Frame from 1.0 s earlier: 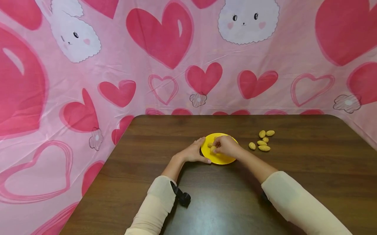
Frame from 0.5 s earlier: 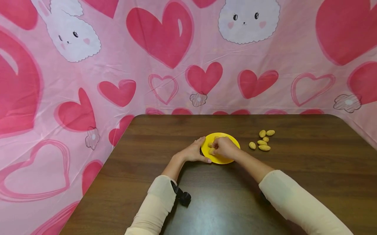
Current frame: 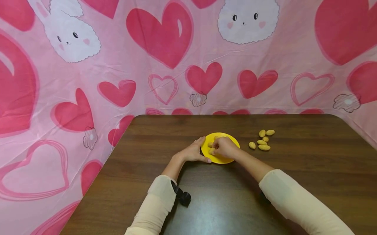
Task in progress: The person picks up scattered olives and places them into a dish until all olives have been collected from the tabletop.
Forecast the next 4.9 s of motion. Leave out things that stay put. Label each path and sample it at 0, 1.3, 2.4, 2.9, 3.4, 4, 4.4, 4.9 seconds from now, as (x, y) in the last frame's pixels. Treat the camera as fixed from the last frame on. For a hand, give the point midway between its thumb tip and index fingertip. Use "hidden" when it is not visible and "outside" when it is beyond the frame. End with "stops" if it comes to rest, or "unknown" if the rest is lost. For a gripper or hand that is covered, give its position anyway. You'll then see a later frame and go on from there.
right hand: (212, 153) (224, 147) (254, 132) (261, 129) (270, 126) (274, 128) (273, 130) (273, 133)

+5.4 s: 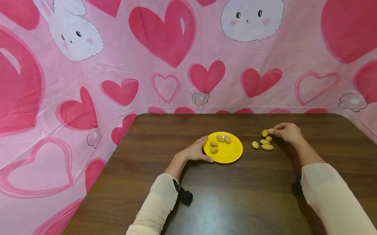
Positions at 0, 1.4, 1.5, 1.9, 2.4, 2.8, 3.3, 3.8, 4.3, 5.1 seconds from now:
yellow-green olive: (272, 131) (250, 132) (248, 133) (241, 136) (232, 143) (226, 146) (222, 148) stops
right hand: (274, 130) (251, 131) (250, 132) (241, 136) (234, 143) (228, 145) (225, 147) (222, 148) (222, 148) (226, 144)

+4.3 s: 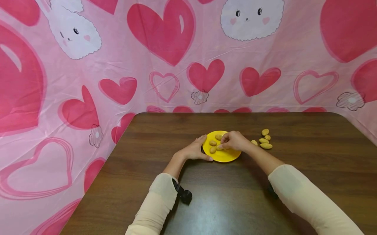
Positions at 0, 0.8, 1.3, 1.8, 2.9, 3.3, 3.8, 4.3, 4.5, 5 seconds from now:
right hand: (221, 147) (225, 143) (230, 139) (239, 134) (264, 124) (269, 127) (269, 130) stops

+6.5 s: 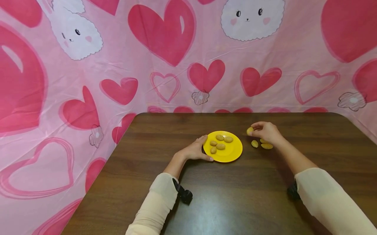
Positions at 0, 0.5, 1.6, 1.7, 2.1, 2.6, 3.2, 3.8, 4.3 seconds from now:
yellow-green olive: (250, 131) (241, 138) (234, 148) stops
right hand: (251, 130) (242, 138) (234, 147) (234, 147) (233, 147) (233, 147) (233, 146) (243, 141) (251, 137)

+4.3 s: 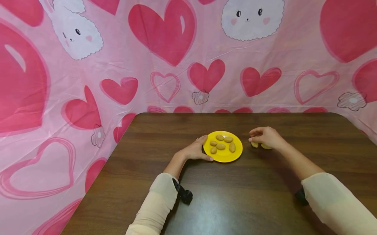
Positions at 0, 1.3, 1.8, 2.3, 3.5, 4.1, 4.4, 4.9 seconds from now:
yellow-green olive: hidden (268, 137) (268, 137) (268, 137) (264, 136) (263, 135) (260, 134) (257, 134)
right hand: (251, 137) (271, 134) (270, 136) (270, 137) (269, 138) (267, 136) (265, 136) (261, 136)

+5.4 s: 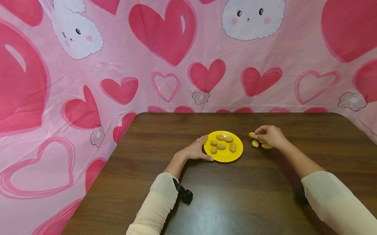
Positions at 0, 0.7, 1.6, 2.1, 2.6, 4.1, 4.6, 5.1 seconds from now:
yellow-green olive: (252, 135) (245, 138) (230, 145) (224, 148) (222, 152) (219, 153) stops
right hand: (256, 136) (249, 139) (233, 146) (227, 149) (225, 153) (225, 154) (231, 151) (238, 147)

